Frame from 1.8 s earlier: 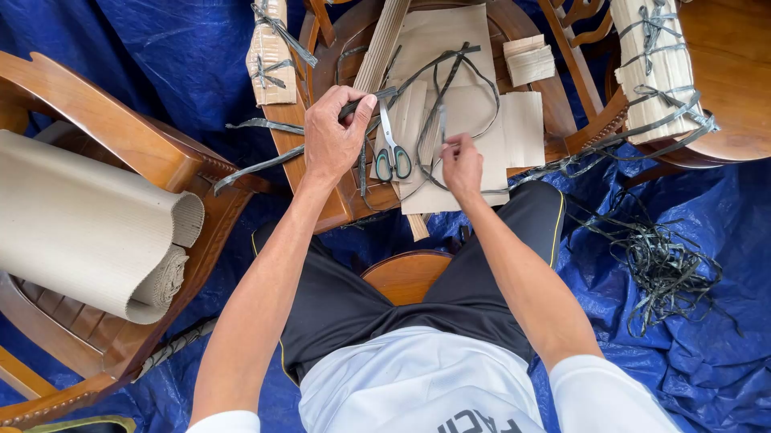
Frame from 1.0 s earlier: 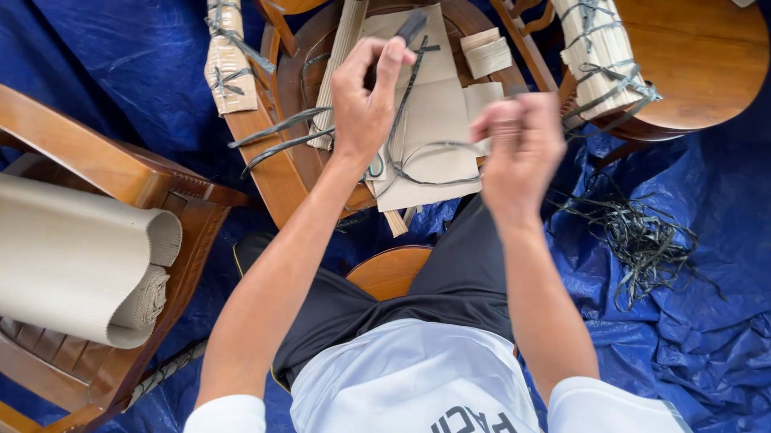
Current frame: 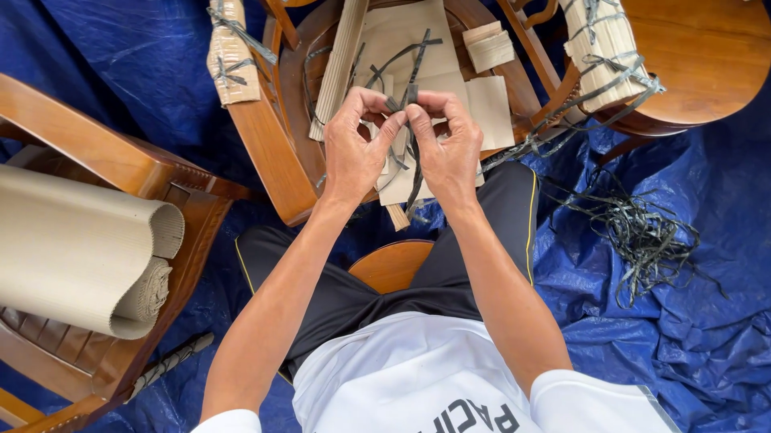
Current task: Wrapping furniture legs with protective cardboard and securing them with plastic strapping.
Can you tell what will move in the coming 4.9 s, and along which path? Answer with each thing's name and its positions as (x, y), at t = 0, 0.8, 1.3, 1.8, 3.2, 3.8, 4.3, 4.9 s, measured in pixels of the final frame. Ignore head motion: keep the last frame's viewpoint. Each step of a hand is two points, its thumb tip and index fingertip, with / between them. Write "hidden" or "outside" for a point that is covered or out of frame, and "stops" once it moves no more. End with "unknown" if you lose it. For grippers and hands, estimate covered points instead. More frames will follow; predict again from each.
green-handled scissors: (369, 147) (369, 147) (369, 147) (369, 147) (360, 140) (367, 156) (373, 190) (362, 172)
black plastic strap: (405, 103) (393, 107) (355, 75) (362, 65) (323, 109) (321, 100) (327, 94) (321, 89)
left hand: (405, 114)/(391, 109) (399, 114)/(394, 103) (290, 16)/(299, 23) unknown
right hand: (411, 107)/(410, 97) (393, 116)/(396, 111) (410, 117)/(403, 147) (456, 92)/(459, 125) (358, 169)/(369, 155) (379, 164)/(374, 165) (370, 221)/(365, 193) (355, 198)/(356, 173)

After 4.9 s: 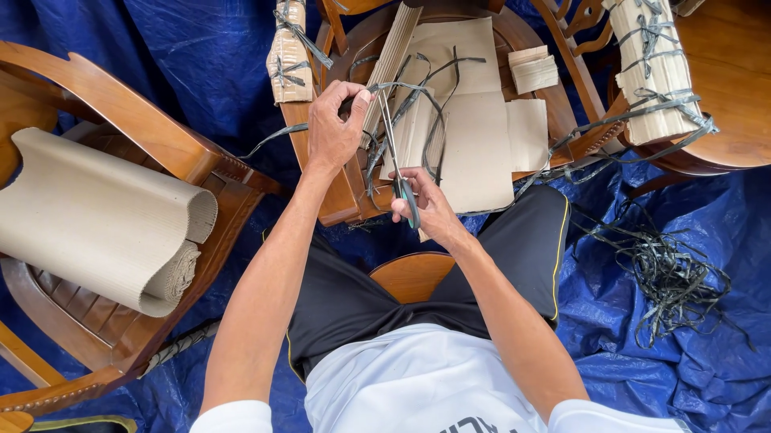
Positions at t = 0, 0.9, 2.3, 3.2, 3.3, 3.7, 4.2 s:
green-handled scissors: (399, 176) (397, 148) (394, 132) (476, 130) stops
black plastic strap: (369, 90) (368, 100) (364, 112) (339, 74) (340, 76) (332, 79) (339, 79)
left hand: (368, 92)/(372, 99) (372, 100)/(371, 110) (374, 107)/(373, 118) (346, 75)/(345, 75) (346, 74)/(345, 75) (339, 73)/(338, 74) (342, 75)/(345, 77)
right hand: (391, 201)/(391, 176) (388, 164)/(389, 153) (391, 153)/(389, 153) (424, 148)/(436, 121) (386, 153)/(401, 115) (394, 136)/(389, 128) (390, 106)/(393, 85)

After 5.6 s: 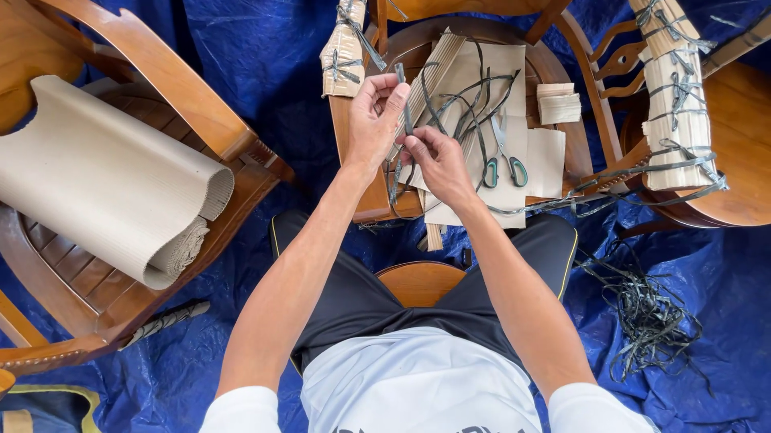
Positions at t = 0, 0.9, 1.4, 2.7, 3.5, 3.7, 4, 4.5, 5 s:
black plastic strap: (407, 117) (482, 143) (596, 98) (449, 146) (449, 148) (447, 147) (445, 146) (436, 156) (440, 136)
left hand: (404, 89)/(400, 83) (445, 219)/(438, 219) (386, 254)/(376, 253) (448, 158)/(446, 151) (446, 144)/(443, 141) (445, 144)/(441, 143) (438, 140)/(436, 140) (434, 138)/(431, 133) (406, 134)/(406, 151)
right hand: (408, 139)/(401, 138) (496, 113)/(481, 117) (666, 47)/(639, 46) (456, 148)/(456, 144) (452, 150)/(452, 151) (453, 148)/(452, 150) (450, 149)/(449, 149) (434, 166)/(428, 160) (475, 150)/(472, 130)

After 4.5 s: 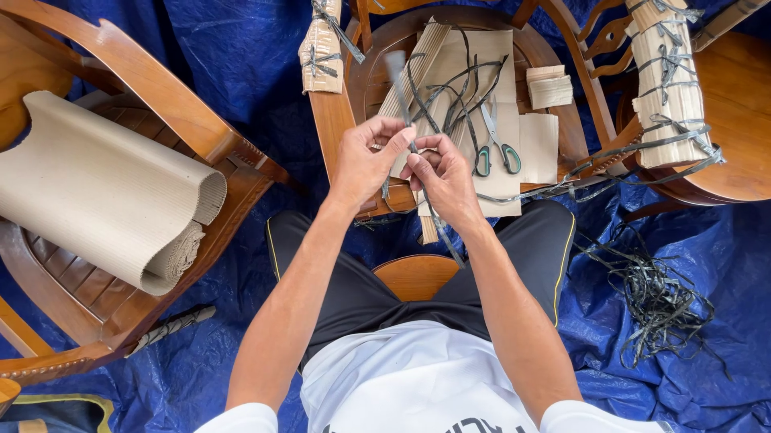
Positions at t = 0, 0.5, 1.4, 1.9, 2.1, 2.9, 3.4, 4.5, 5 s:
black plastic strap: (412, 144) (414, 124) (419, 130) (425, 117) (428, 129) (422, 130) (417, 129) (411, 136) (410, 140)
left hand: (407, 126)/(405, 121) (382, 125)/(384, 142) (426, 107)/(402, 91) (422, 129)/(424, 128) (425, 147)/(421, 143) (417, 133)/(420, 124) (417, 134)/(417, 124) (415, 145)/(408, 136) (411, 152)/(404, 143)
right hand: (411, 155)/(406, 150) (448, 135)/(443, 116) (415, 155)/(424, 156) (433, 133)/(433, 128) (434, 123)/(438, 124) (426, 138)/(425, 141) (421, 137)/(425, 135) (415, 148)/(418, 140) (413, 151)/(416, 148)

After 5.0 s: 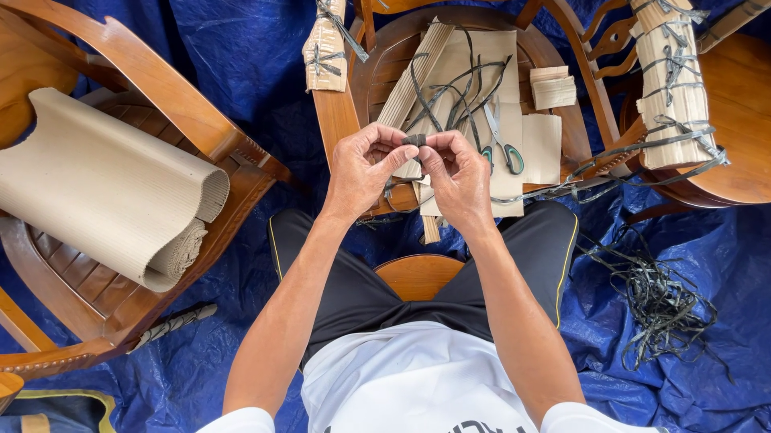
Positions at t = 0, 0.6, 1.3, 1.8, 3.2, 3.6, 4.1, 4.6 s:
black plastic strap: (414, 141) (420, 138) (422, 121) (425, 118) (494, 148) (521, 78) (462, 179) (479, 154)
curved corrugated cardboard piece: (417, 154) (417, 154) (417, 154) (417, 154) (417, 154) (431, 129) (435, 126) (446, 137)
left hand: (415, 152)/(409, 143) (416, 150)/(414, 140) (418, 133)/(418, 122) (422, 129)/(417, 120) (492, 120)/(491, 113) (414, 158)/(381, 178) (418, 156)/(415, 159) (432, 189)/(426, 186)
right hand: (418, 151)/(421, 148) (423, 149)/(423, 147) (422, 131)/(425, 127) (426, 126)/(428, 124) (483, 153)/(485, 135) (507, 78)/(503, 88) (467, 160)/(460, 166) (469, 146)/(460, 153)

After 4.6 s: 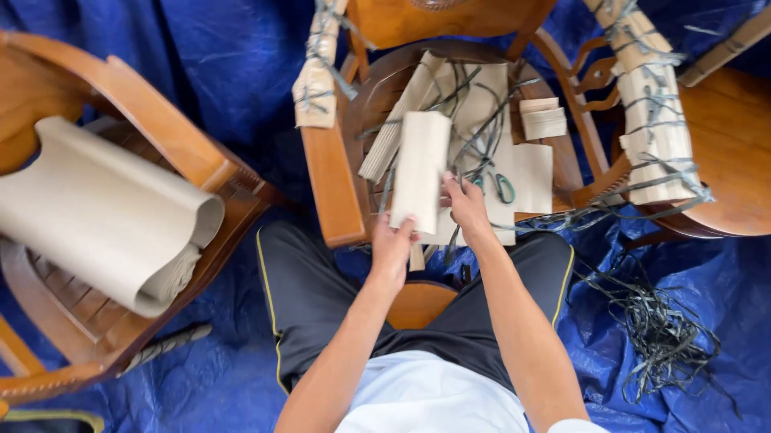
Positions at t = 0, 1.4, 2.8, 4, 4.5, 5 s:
black plastic strap: (459, 184) (347, 174) (366, 183) hidden hidden hidden
curved corrugated cardboard piece: (420, 172) (327, 175) (336, 173) (333, 169) (343, 174) (347, 177)
left hand: (412, 219)/(407, 216) (335, 154)/(295, 144) (354, 151)/(291, 127) (354, 146)/(308, 132) (307, 132)/(333, 134) (311, 133)/(324, 132)
right hand: (449, 176)/(441, 182) (339, 176)/(342, 164) (357, 191)/(369, 165) (326, 104)/(331, 134) (315, 116)/(329, 130) (317, 118)/(332, 133)

